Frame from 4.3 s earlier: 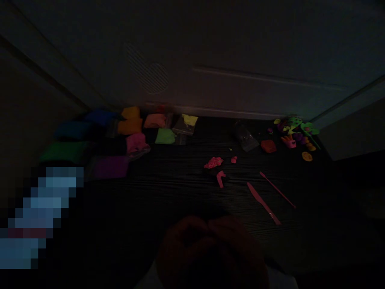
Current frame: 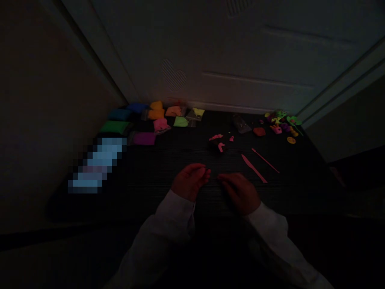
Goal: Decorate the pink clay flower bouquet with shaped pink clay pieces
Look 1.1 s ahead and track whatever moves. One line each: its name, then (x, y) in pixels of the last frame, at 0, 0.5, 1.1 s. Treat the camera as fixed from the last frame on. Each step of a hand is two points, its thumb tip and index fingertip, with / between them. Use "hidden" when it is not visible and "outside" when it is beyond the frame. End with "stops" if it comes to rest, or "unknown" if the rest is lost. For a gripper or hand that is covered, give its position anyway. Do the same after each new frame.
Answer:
small black clay piece: (216, 177) (220, 178) (224, 179)
right hand: (225, 183)/(217, 176) (232, 187)/(226, 176) (230, 185)/(225, 181)

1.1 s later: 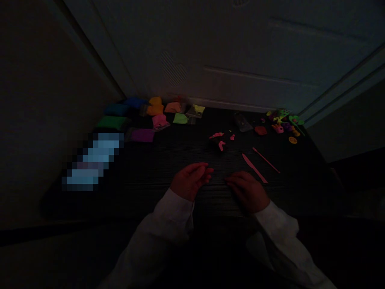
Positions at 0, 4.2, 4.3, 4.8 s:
left hand: (207, 167)/(206, 165) (211, 173)/(213, 166) (214, 170)/(216, 166) (224, 185)/(229, 180)
right hand: (230, 184)/(224, 180) (223, 180)/(223, 178) (224, 179)/(223, 179) (225, 176)/(225, 187)

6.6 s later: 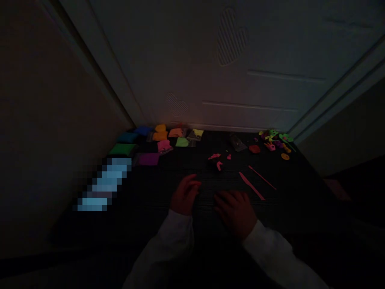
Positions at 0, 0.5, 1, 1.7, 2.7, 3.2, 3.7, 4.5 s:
left hand: (199, 186)/(196, 176) (198, 186)/(198, 181) (198, 186)/(198, 181) stops
right hand: (217, 209)/(214, 199) (221, 223)/(219, 196) (219, 224)/(217, 197) (217, 223)/(214, 196) (216, 213)/(216, 190) (217, 210)/(216, 189) (223, 207)/(219, 189) (221, 202)/(221, 200)

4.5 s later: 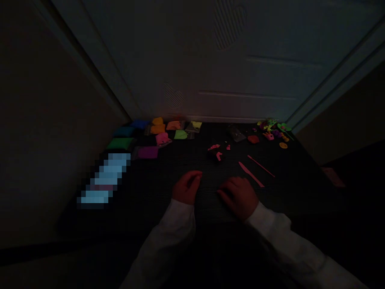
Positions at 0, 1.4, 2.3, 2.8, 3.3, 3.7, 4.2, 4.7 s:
right hand: (221, 190)/(221, 188) (221, 214)/(218, 186) (222, 211)/(217, 185) (221, 210)/(217, 184) (220, 208)/(218, 184) (219, 214)/(215, 187) (219, 212)/(216, 186) (221, 209)/(218, 185)

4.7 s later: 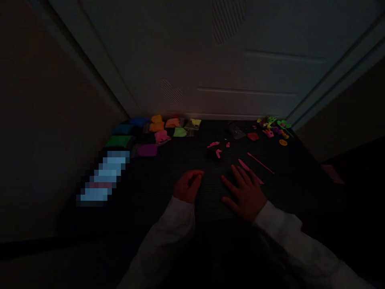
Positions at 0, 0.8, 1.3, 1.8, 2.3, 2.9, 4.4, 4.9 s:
right hand: (220, 206)/(218, 182) (219, 208)/(217, 183) (219, 211)/(216, 185) (219, 208)/(216, 183) (232, 193)/(231, 172) (224, 198)/(222, 177) (225, 203)/(223, 180) (223, 205)/(220, 181)

